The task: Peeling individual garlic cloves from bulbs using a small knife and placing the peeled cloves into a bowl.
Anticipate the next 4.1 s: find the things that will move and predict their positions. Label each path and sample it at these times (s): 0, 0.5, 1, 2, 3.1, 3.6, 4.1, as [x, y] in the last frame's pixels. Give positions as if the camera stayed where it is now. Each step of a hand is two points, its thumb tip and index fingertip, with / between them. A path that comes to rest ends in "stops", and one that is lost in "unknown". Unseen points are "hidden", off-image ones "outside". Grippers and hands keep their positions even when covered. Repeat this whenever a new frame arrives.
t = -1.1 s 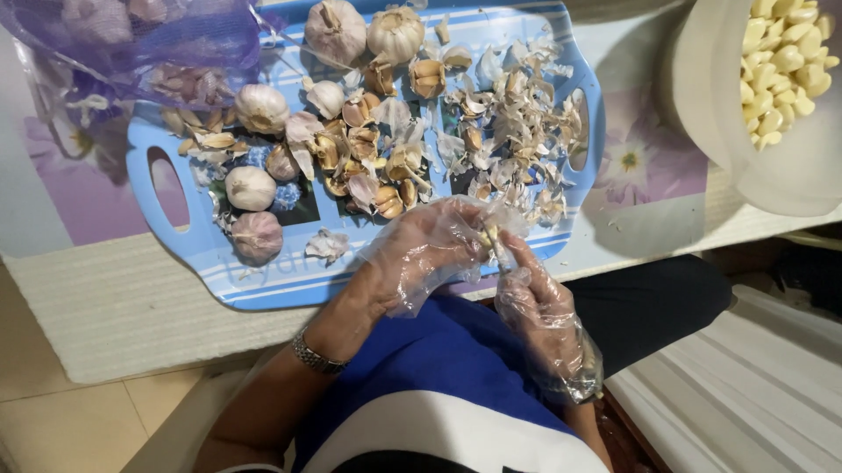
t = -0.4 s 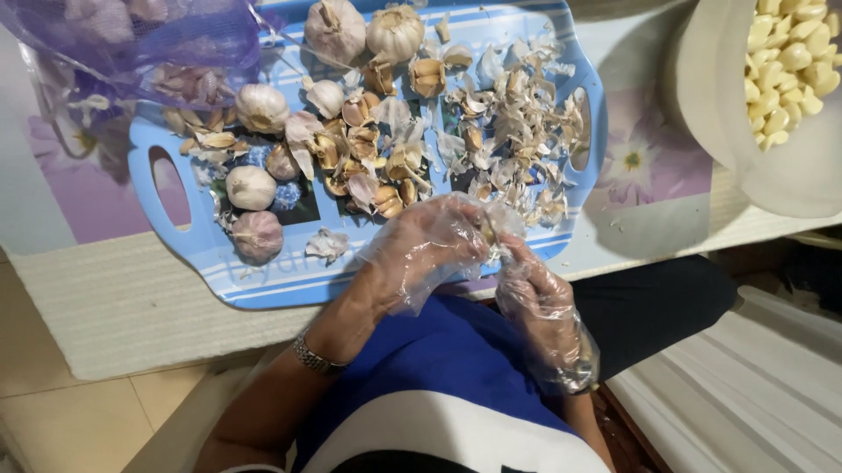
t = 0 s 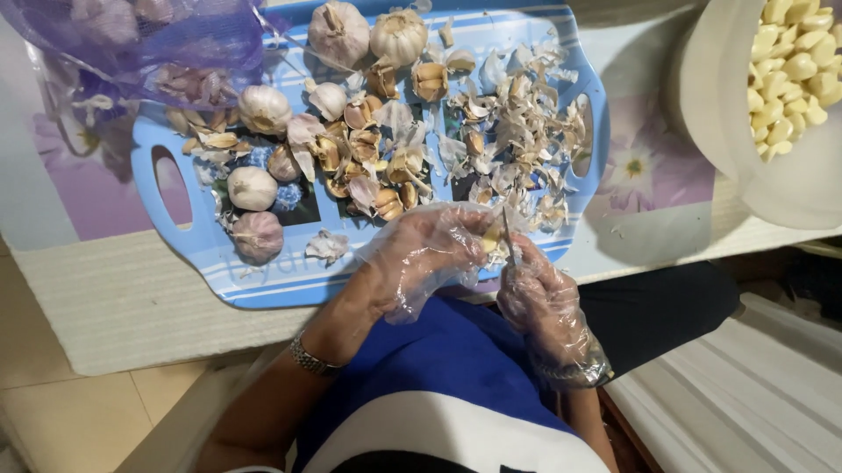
small paring knife: [509, 242] [518, 234] [515, 244] [504, 244] [493, 255] [502, 244] [499, 257]
left hand: [480, 252]/[483, 218] [480, 246]/[484, 206] [478, 239]/[481, 206] [490, 249]/[487, 217] [497, 250]/[491, 223] stops

